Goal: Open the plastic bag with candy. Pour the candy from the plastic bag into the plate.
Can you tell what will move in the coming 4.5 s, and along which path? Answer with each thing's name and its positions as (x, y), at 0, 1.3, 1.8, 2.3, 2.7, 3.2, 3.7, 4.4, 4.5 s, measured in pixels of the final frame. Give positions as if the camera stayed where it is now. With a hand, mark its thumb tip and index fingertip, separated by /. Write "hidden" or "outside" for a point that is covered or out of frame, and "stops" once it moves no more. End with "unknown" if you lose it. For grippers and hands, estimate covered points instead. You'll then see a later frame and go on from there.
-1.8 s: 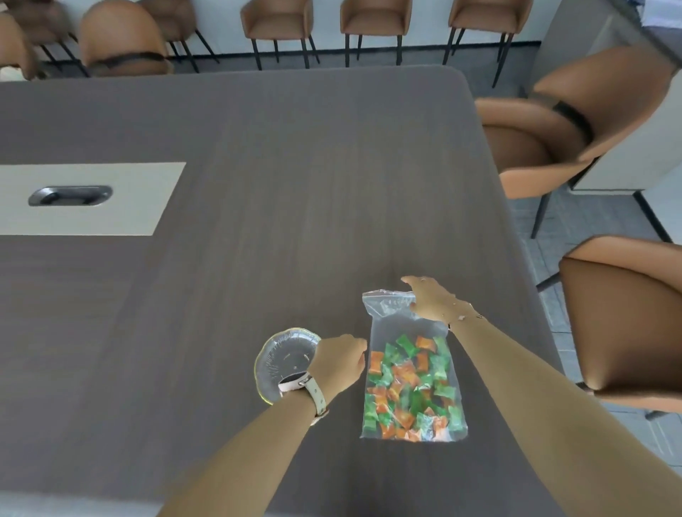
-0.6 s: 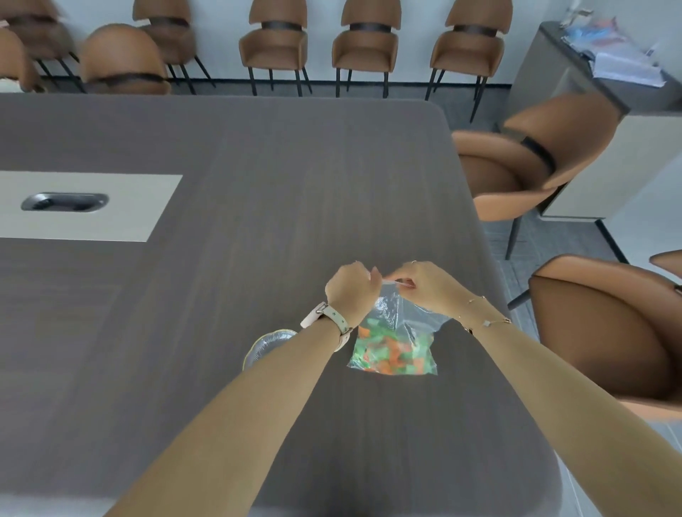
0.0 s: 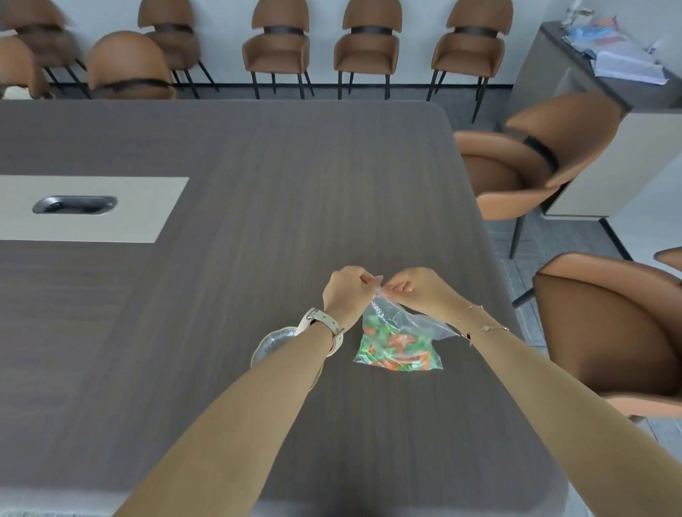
clear plastic zip bag: (400, 329) (395, 334) (390, 332) (391, 333) (383, 325) (374, 315) (342, 329) (307, 357) (300, 360)
pile of green and orange candies: (397, 348) (395, 349) (396, 354) (394, 348) (386, 348) (371, 349) (348, 363) (308, 382) (302, 385)
left hand: (379, 275)/(376, 289) (371, 297)/(368, 309) (351, 304)/(343, 311) (337, 308)/(329, 317) (334, 300)/(332, 315) (306, 303)/(318, 307) (322, 376)/(310, 315) (291, 387)/(281, 366) (287, 392)/(276, 370)
right hand: (382, 291)/(384, 294) (383, 297)/(394, 311) (386, 316)/(419, 328) (430, 294)/(439, 307) (409, 337)/(405, 310) (388, 318)/(386, 331) (356, 304)/(350, 315) (299, 356)/(301, 366) (291, 365)/(294, 377)

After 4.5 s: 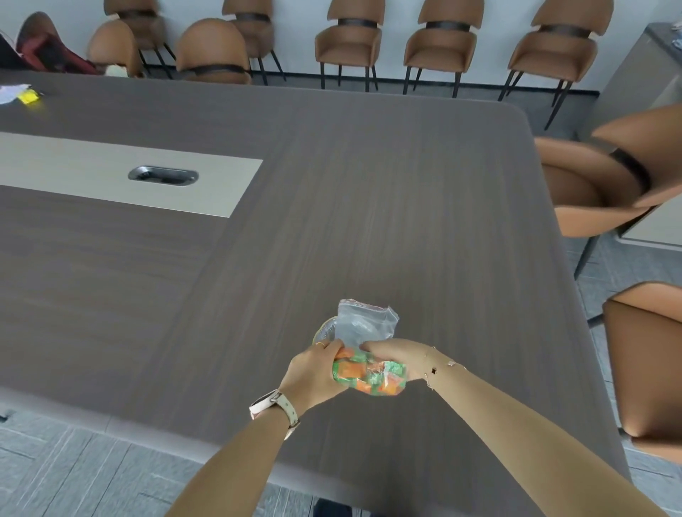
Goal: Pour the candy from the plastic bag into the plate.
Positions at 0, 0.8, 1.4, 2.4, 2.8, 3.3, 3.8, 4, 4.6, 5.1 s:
clear plastic zip bag: (368, 348) (345, 343) (352, 351) (348, 345) (350, 336) (346, 328) (344, 324) (344, 315) (352, 304) (345, 273)
pile of green and orange candies: (369, 372) (343, 355) (351, 361) (346, 360) (350, 348) (345, 344) stops
left hand: (353, 375)/(343, 353) (331, 368)/(327, 352) (334, 355)/(339, 330) (315, 333)/(312, 338) (315, 327)/(313, 323) (317, 320)/(303, 321) (320, 306)/(305, 303) (319, 289)/(300, 287) (330, 283)/(316, 282) (317, 248)/(306, 250)
right hand: (359, 351)/(359, 363) (345, 371)/(350, 357) (368, 343)/(365, 344) (359, 339)/(369, 338) (383, 320)/(379, 325) (372, 306)/(376, 310) (369, 306)/(366, 300) (371, 291)/(370, 287) (375, 281)/(374, 279) (356, 251)/(368, 254)

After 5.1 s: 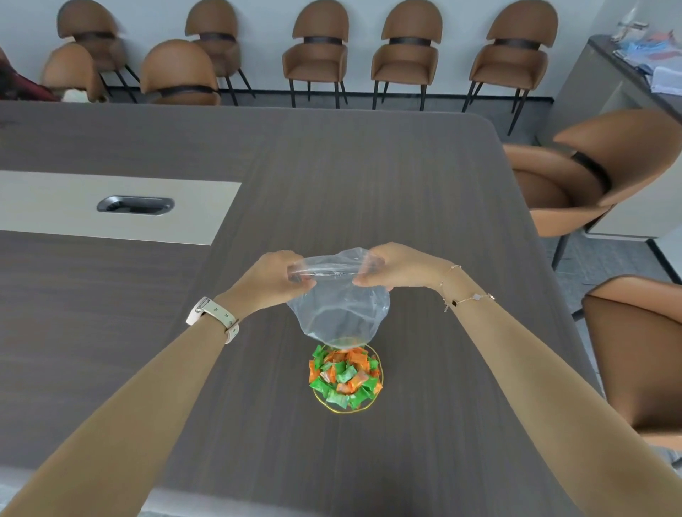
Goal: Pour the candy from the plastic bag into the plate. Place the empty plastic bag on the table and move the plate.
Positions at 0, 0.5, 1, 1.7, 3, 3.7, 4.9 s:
clear plastic zip bag: (340, 297) (271, 305) (259, 365) (248, 356) (248, 356) (248, 356) hidden
gold-rimmed glass plate: (346, 377) (346, 377) (346, 377) (346, 377) (352, 367) (382, 238) (381, 227)
pile of green and orange candies: (345, 376) (345, 376) (345, 376) (345, 376) (352, 366) (382, 238) (381, 226)
left hand: (313, 279)/(302, 282) (231, 324)/(248, 288) (196, 408)/(228, 378) (253, 354)/(263, 325) (323, 360)/(331, 356) (356, 238)/(356, 243) (361, 225)/(361, 231)
right hand: (356, 280)/(366, 282) (310, 310)/(308, 316) (290, 422)/(293, 397) (339, 323)/(334, 314) (382, 362)/(382, 355) (413, 237)/(408, 234) (402, 224)/(404, 225)

